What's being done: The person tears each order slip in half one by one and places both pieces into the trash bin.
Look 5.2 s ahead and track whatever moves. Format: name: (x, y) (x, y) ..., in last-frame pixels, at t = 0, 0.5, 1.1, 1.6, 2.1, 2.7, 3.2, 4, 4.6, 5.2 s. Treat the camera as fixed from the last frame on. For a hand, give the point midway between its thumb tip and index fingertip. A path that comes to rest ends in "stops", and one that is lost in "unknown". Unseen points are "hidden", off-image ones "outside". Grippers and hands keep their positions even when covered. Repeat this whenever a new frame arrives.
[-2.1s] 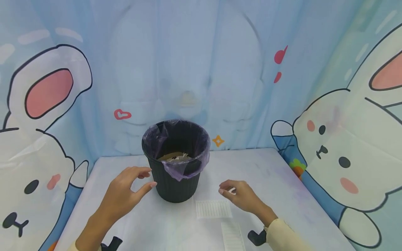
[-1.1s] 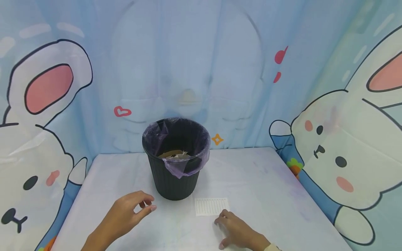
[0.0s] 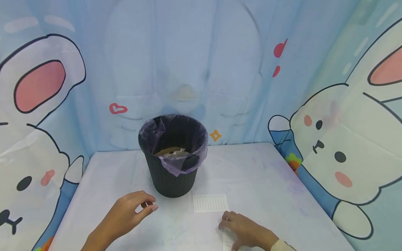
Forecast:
white lined order slip: (231, 237) (229, 237) (212, 236) (188, 220) (176, 205) (172, 207) (171, 209) (173, 214) (175, 217) (176, 217)
left hand: (169, 203) (170, 204) (173, 205) (180, 206) (181, 202) (180, 201) (180, 204) (180, 210) stops
right hand: (235, 237) (233, 236) (223, 222) (205, 208) (193, 198) (189, 198) (188, 201) (187, 204) (188, 206) (190, 205)

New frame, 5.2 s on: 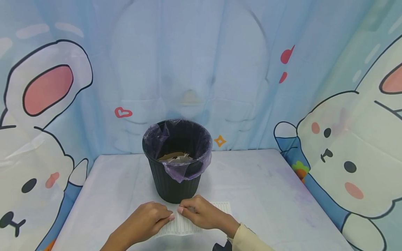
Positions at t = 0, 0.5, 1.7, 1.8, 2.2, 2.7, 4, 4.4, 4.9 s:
right hand: (192, 212) (193, 210) (194, 209) (194, 208) (194, 208) (195, 208) (193, 205) stops

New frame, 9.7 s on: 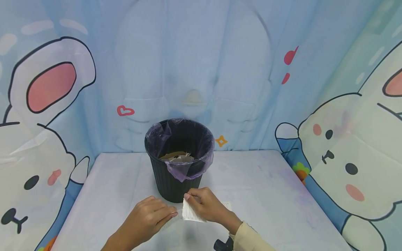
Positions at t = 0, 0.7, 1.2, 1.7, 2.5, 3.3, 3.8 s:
white lined order slip: (183, 213) (184, 213) (184, 213) (185, 214) (186, 210) (191, 157) (186, 144)
left hand: (189, 211) (189, 212) (189, 213) (189, 213) (187, 203) (177, 142) (179, 136)
right hand: (197, 197) (197, 196) (198, 196) (198, 196) (201, 195) (205, 146) (200, 134)

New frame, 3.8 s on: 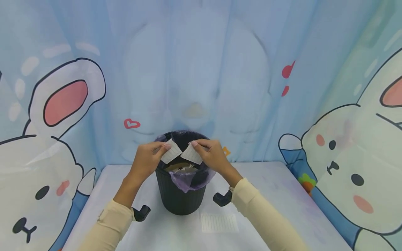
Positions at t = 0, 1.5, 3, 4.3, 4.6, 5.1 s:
white lined order slip: (219, 223) (219, 223) (217, 220) (189, 223) (179, 226) (177, 227)
left hand: (182, 146) (182, 158) (169, 203) (189, 214) (191, 219) (189, 227)
right hand: (203, 143) (208, 148) (229, 217) (205, 222) (193, 225) (190, 227)

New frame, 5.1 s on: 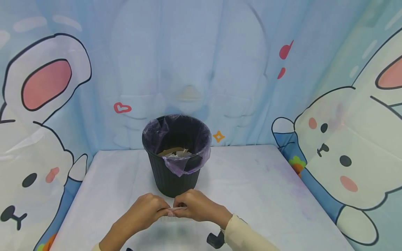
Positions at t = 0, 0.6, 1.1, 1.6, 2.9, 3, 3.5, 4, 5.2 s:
left hand: (184, 211) (181, 208) (180, 207) (182, 204) (179, 199) stops
right hand: (185, 211) (187, 206) (188, 204) (190, 201) (191, 196) (191, 196) (191, 195) (193, 194) (195, 194)

